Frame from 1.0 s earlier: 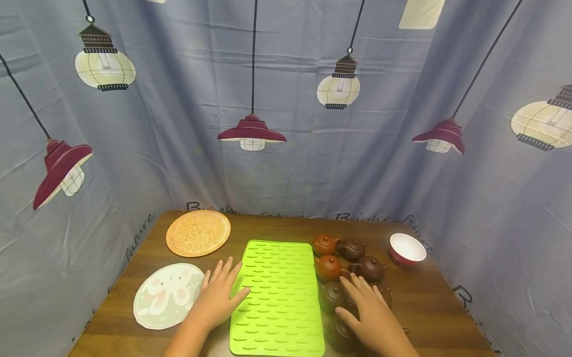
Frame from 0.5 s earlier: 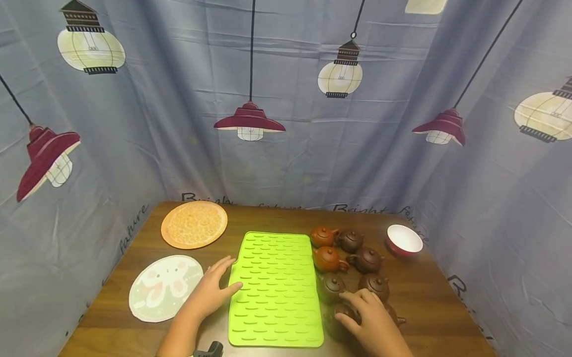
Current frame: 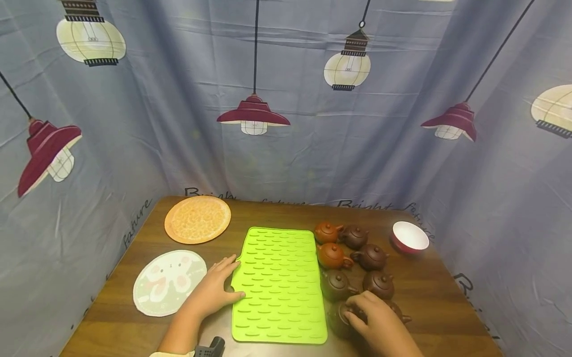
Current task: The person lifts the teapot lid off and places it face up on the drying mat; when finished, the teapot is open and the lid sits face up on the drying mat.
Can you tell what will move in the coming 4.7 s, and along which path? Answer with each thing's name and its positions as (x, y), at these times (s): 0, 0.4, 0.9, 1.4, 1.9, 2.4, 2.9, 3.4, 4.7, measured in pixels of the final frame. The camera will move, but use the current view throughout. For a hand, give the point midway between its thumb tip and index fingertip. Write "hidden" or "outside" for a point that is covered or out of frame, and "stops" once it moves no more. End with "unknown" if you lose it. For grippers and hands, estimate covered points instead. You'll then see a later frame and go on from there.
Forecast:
dark brown clay teapot lid: (345, 314) (345, 314) (348, 307) (353, 302) (352, 296) (329, 296) (302, 292) (273, 294) (254, 311)
right hand: (351, 315) (353, 315) (358, 308) (363, 300) (356, 296) (334, 295) (309, 291) (281, 293) (264, 312)

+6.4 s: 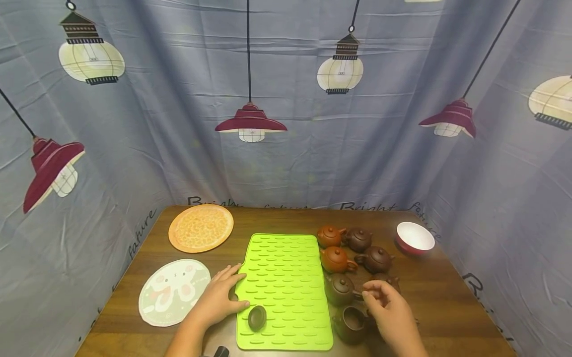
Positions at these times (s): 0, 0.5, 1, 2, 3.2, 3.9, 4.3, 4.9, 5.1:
dark brown clay teapot lid: (397, 316) (397, 316) (397, 316) (400, 305) (347, 295) (315, 296) (300, 305) (295, 315) (293, 316)
right hand: (370, 291) (411, 306) (404, 315) (409, 305) (350, 296) (316, 299) (305, 307) (303, 319) (302, 320)

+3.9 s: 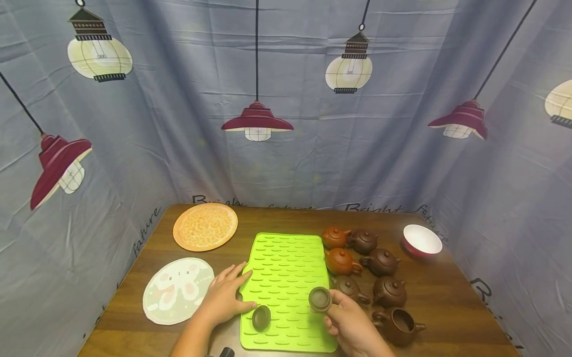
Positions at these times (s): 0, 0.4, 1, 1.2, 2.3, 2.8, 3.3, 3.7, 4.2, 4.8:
dark brown clay teapot lid: (320, 298) (305, 306) (299, 317) (297, 318) (301, 321) stops
right hand: (321, 301) (309, 308) (308, 321) (307, 322) (322, 313) (343, 291) (353, 282) (352, 286) (353, 286) (358, 280)

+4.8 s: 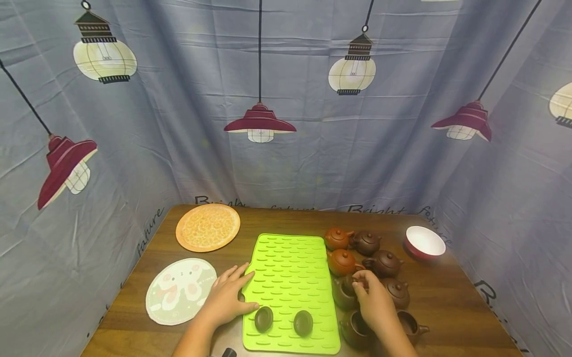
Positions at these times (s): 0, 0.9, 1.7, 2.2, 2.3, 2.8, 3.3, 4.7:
small dark brown clay teapot lid: (349, 285) (359, 273) (349, 273) (325, 273) (319, 273) (286, 277) (272, 281) (267, 294)
right hand: (360, 282) (367, 274) (352, 273) (329, 275) (324, 275) (293, 279) (279, 283) (277, 298)

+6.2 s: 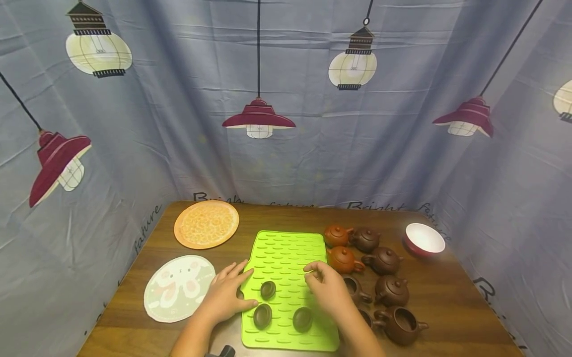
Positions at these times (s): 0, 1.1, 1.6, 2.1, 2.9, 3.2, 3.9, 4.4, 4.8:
small brown clay teapot lid: (395, 286) (395, 286) (395, 286) (393, 285) (393, 285) (394, 283) (387, 276) (371, 271) (351, 268)
right hand: (310, 273) (390, 279) (396, 286) (402, 285) (405, 282) (407, 280) (395, 276) (374, 272) (355, 270)

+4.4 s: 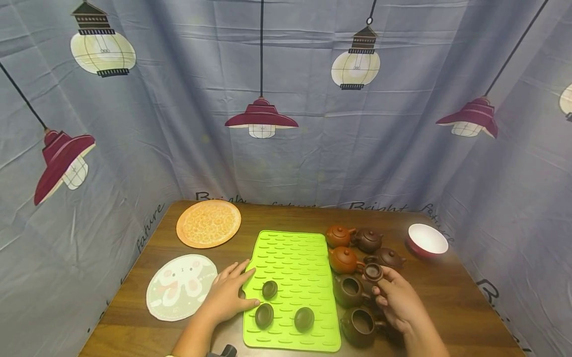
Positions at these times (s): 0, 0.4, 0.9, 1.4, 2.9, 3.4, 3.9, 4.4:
small brown clay teapot lid: (373, 272) (353, 268) (327, 271) (307, 276) (302, 289) stops
right hand: (376, 273) (357, 271) (331, 272) (317, 277) (312, 292) (318, 292) (329, 270) (348, 253)

